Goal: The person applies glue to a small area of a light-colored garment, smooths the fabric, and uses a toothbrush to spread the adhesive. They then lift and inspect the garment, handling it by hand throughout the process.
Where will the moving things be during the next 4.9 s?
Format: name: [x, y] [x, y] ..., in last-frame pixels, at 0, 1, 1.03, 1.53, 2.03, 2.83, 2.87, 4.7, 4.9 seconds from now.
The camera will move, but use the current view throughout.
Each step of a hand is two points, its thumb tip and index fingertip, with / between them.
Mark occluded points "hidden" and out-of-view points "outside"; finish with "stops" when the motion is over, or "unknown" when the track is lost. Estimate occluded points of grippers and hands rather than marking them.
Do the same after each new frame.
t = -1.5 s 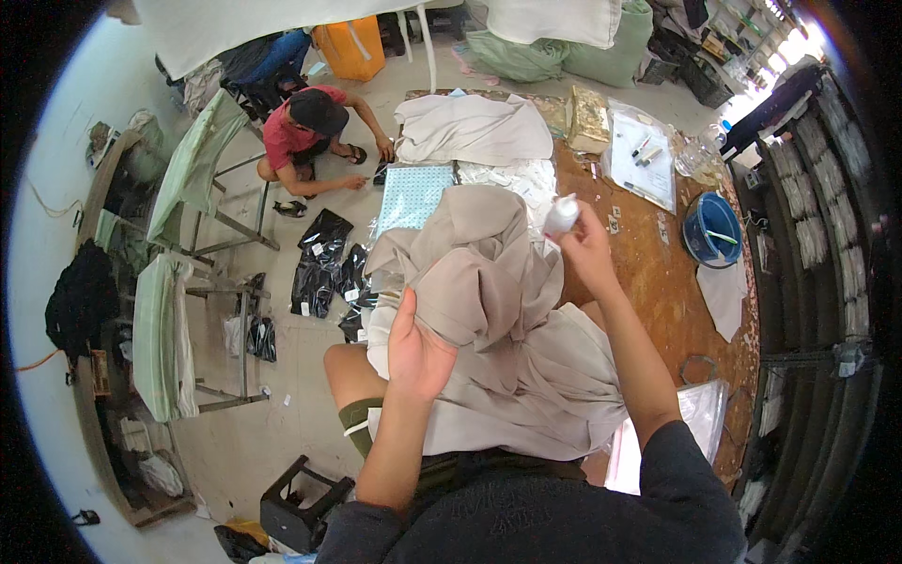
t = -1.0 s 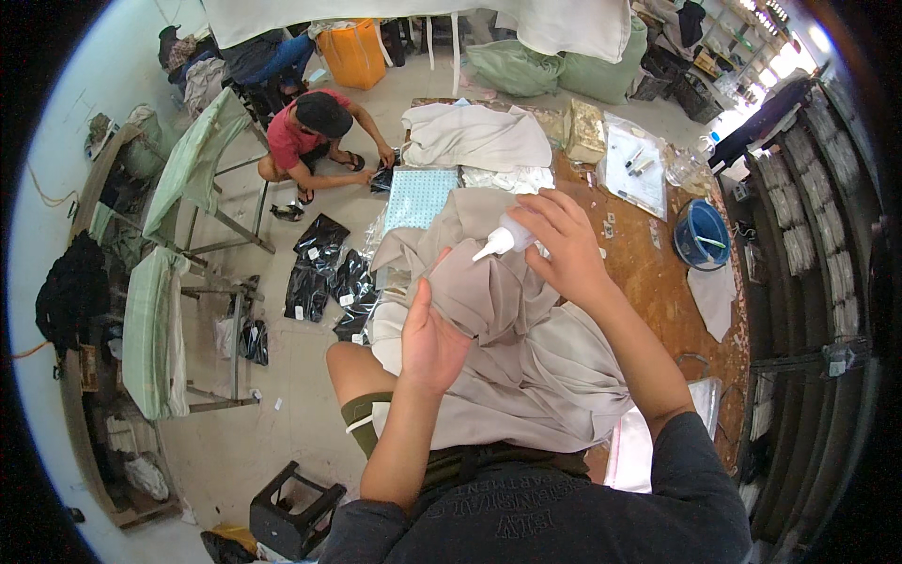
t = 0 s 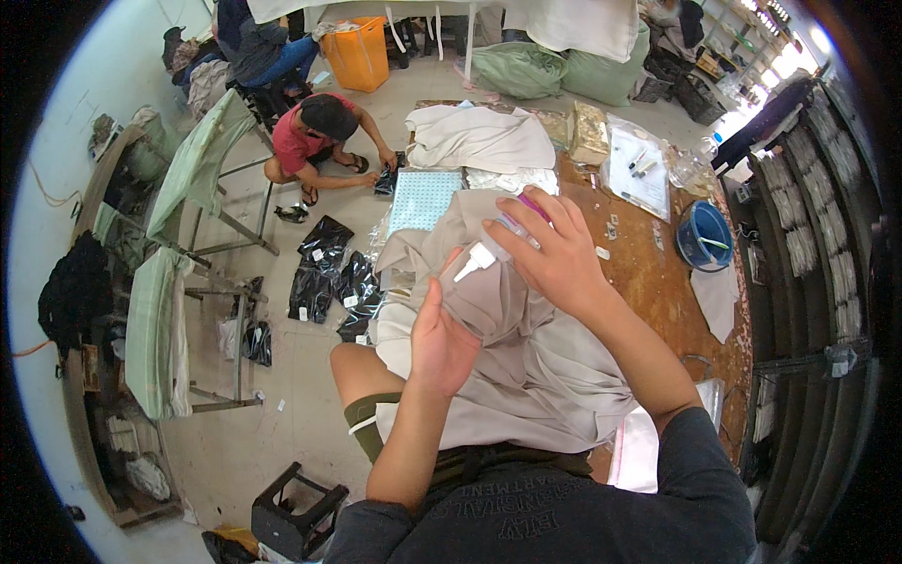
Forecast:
small white glue bottle: [500, 238] [511, 235] [511, 234] [508, 233] [517, 232] [509, 242] [510, 237] [627, 244] [630, 246]
right hand: [521, 250]/[494, 225] [529, 248]/[507, 222] [529, 248]/[507, 223] [523, 247]/[502, 223] [530, 244]/[509, 224] [522, 252]/[501, 233] [521, 253]/[500, 234] [619, 249]/[628, 238] [623, 250]/[636, 242]

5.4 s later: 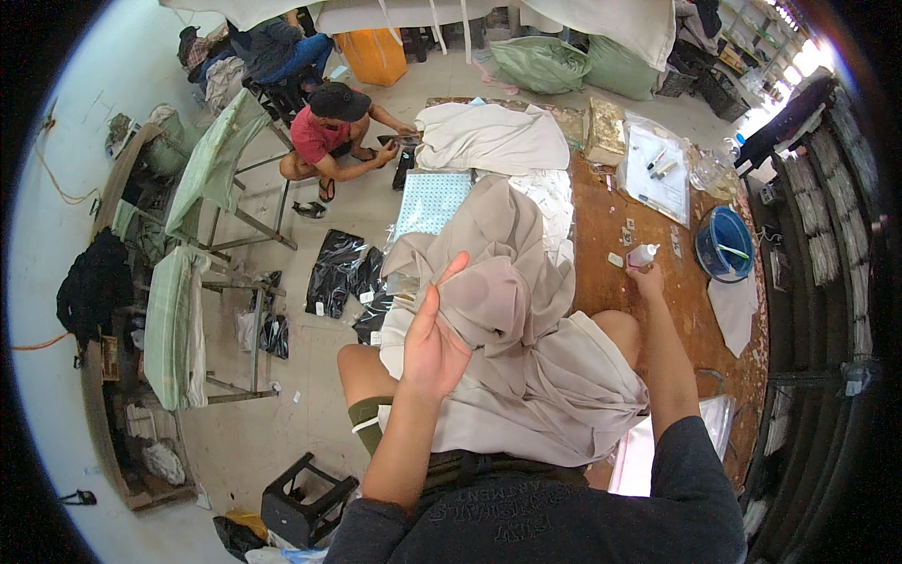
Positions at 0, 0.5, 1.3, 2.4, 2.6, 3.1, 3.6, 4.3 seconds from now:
taupe beige garment: [499, 299] [496, 301] [476, 305] [525, 385] [525, 378] [514, 368] stops
left hand: [427, 286]/[460, 256] [413, 287]/[446, 249] [358, 329]/[398, 280] [417, 378]/[428, 353] [435, 397]/[413, 368] [426, 441]/[409, 417] [413, 419]/[410, 418] [470, 207]/[472, 167]
right hand: [629, 269]/[647, 264] [599, 275]/[616, 252] [495, 309]/[482, 272] [629, 449]/[644, 395] [587, 431]/[607, 381] [566, 422]/[587, 384] [564, 425]/[583, 389] [558, 432]/[572, 397]

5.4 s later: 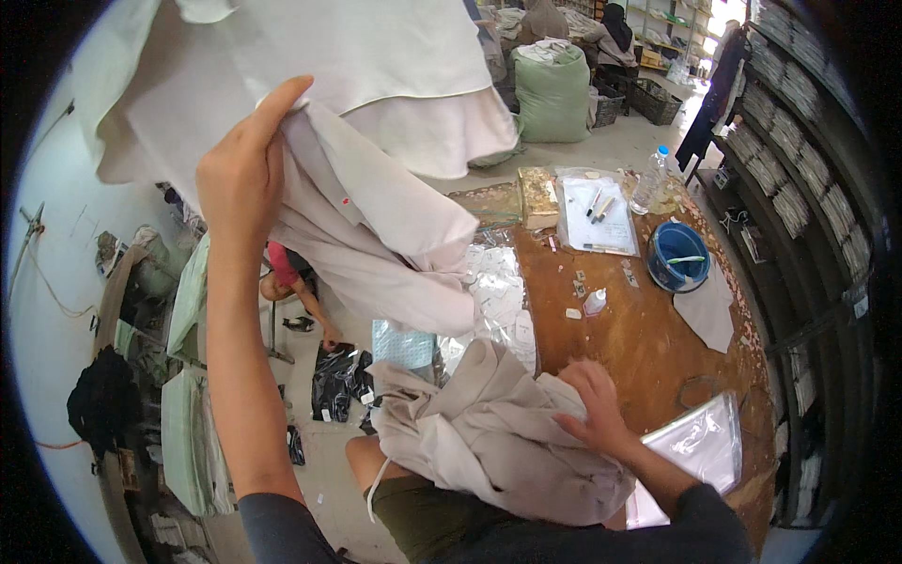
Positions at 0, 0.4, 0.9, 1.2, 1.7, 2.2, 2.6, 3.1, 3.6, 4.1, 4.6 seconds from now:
off-white garment: [369, 233] [326, 362] [505, 435] [526, 465] [499, 453] [462, 454] [463, 453] [486, 437] [498, 394] [483, 385] [457, 399]
small red arrow sticker: [345, 200] [310, 325] [556, 393] [524, 407] [479, 392] [470, 403] hidden hidden hidden hidden hidden
left hand: [280, 120]/[309, 75] [139, 168]/[155, 95] [430, 341]/[454, 291] [437, 442]/[459, 403] [445, 391]/[470, 378] [453, 381]/[467, 379] [458, 380]/[471, 381] [447, 378]/[458, 378] [423, 361]/[433, 367] [427, 351]/[438, 353] [434, 352]/[449, 349]
right hand: [554, 421]/[566, 378] [362, 322]/[384, 256] [601, 403]/[584, 328] [575, 409]/[565, 359] [556, 374]/[578, 332] [482, 410]/[481, 400] [486, 407]/[482, 396] [566, 346]/[570, 343] [554, 320]/[554, 315] [565, 333]/[585, 327] [573, 302]/[582, 286]

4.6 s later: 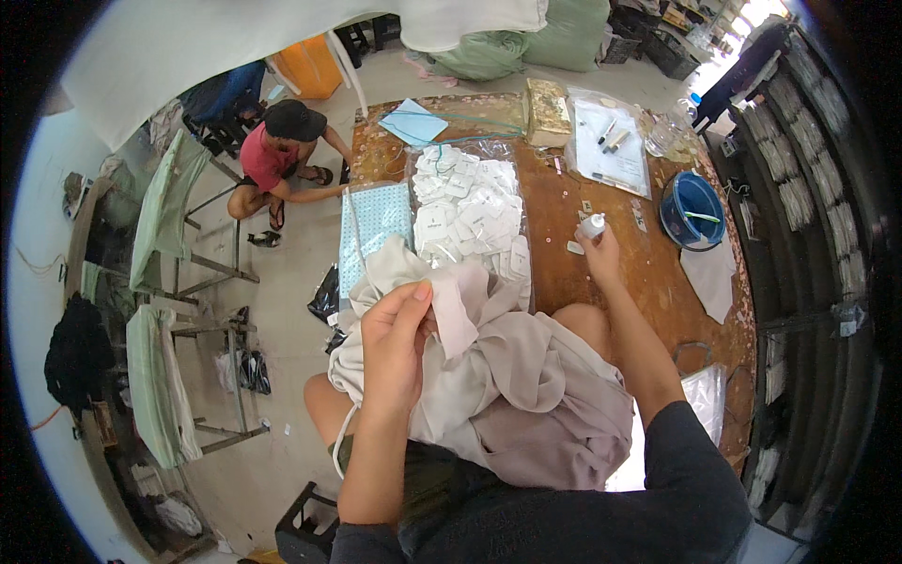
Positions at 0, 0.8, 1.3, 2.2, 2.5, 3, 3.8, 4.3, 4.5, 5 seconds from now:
small white glue bottle: [592, 226] [466, 373] [453, 404] [539, 279] [573, 248] [591, 220] [594, 228] stops
off-white garment: [448, 355] [416, 409] [416, 415] [424, 411] [425, 399] [427, 372] [413, 377] [407, 401] [409, 402] [439, 388]
left hand: [420, 287]/[440, 283] [416, 363]/[440, 366] [417, 369]/[441, 370] [413, 364]/[435, 369] [414, 358]/[434, 366] [419, 330]/[438, 338] [399, 334]/[420, 338] [391, 362]/[415, 357] [390, 359]/[414, 357] [408, 345]/[426, 347]
right hand: [576, 236]/[588, 220] [516, 328]/[473, 306] [506, 332]/[467, 320] [544, 278]/[540, 234] [568, 256]/[573, 225] [583, 229]/[596, 209] [594, 243]/[618, 228] [579, 277]/[592, 264] [577, 279]/[589, 267] [580, 279]/[584, 274]

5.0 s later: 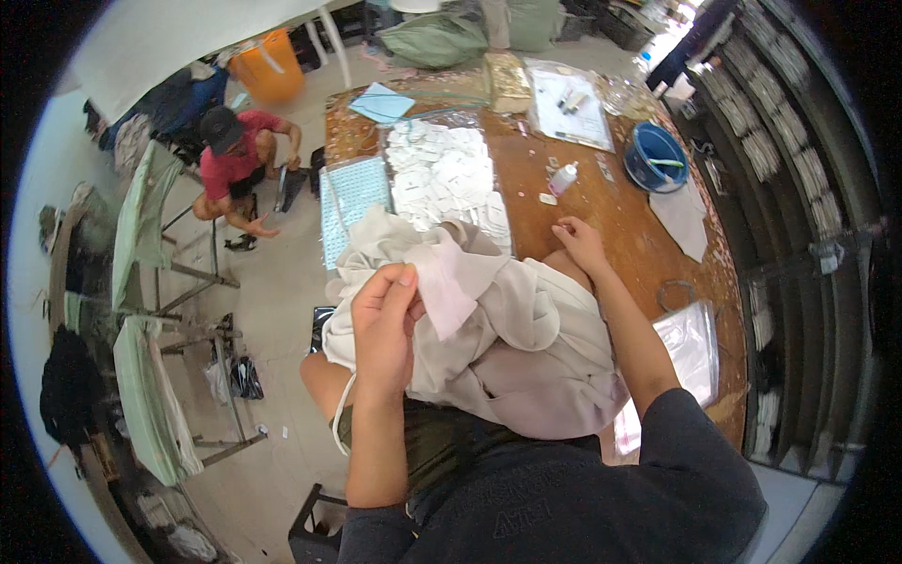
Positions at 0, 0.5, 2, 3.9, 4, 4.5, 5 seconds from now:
off-white garment: [440, 310] [476, 276] [433, 276] [408, 309] [409, 310] [399, 307] [394, 306]
green and white toothbrush: [665, 162] [665, 162] [672, 167] [528, 286] [544, 277] [509, 293] [505, 287]
left hand: [405, 269]/[422, 271] [437, 236]/[449, 240] [399, 221]/[413, 227] [446, 258]/[463, 258] stops
right hand: [556, 227]/[559, 224] [653, 172]/[654, 172] [686, 192]/[686, 186] [580, 307]/[573, 286] [590, 302]/[586, 280] [567, 306]/[559, 288] [568, 307]/[558, 283]

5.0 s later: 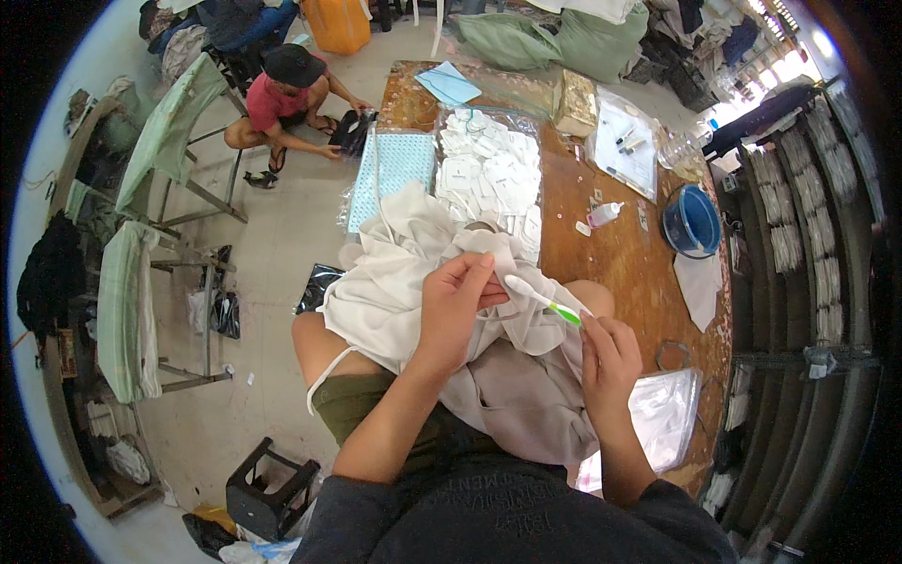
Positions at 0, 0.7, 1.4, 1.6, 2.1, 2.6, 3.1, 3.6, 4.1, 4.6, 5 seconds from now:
off-white garment: [420, 289] [430, 288] [437, 287] [436, 285] [431, 284] [430, 283] [430, 284] [448, 284] [474, 281] [453, 286] [446, 290]
green and white toothbrush: [554, 306] [557, 305] [598, 305] [583, 307] [541, 301] [549, 301] [543, 295] [621, 295] [639, 288] [713, 239] [710, 221]
left hand: [487, 254]/[502, 265] [496, 258]/[510, 267] [466, 249]/[484, 257] [466, 248]/[484, 256] [476, 256]/[491, 266] [469, 254]/[485, 262] [465, 255]/[480, 259] [461, 244]/[479, 245] [476, 256]/[489, 255] [484, 341]/[491, 350] [520, 355]/[523, 360]
right hand: [586, 339]/[586, 314] [588, 338]/[586, 314] [614, 338]/[617, 319] [603, 341]/[605, 322] [584, 330]/[581, 311] [578, 332]/[578, 313] [581, 325]/[581, 307] [619, 329]/[622, 318] [643, 315]/[639, 312] [711, 238]/[721, 240] [652, 263]/[651, 256]

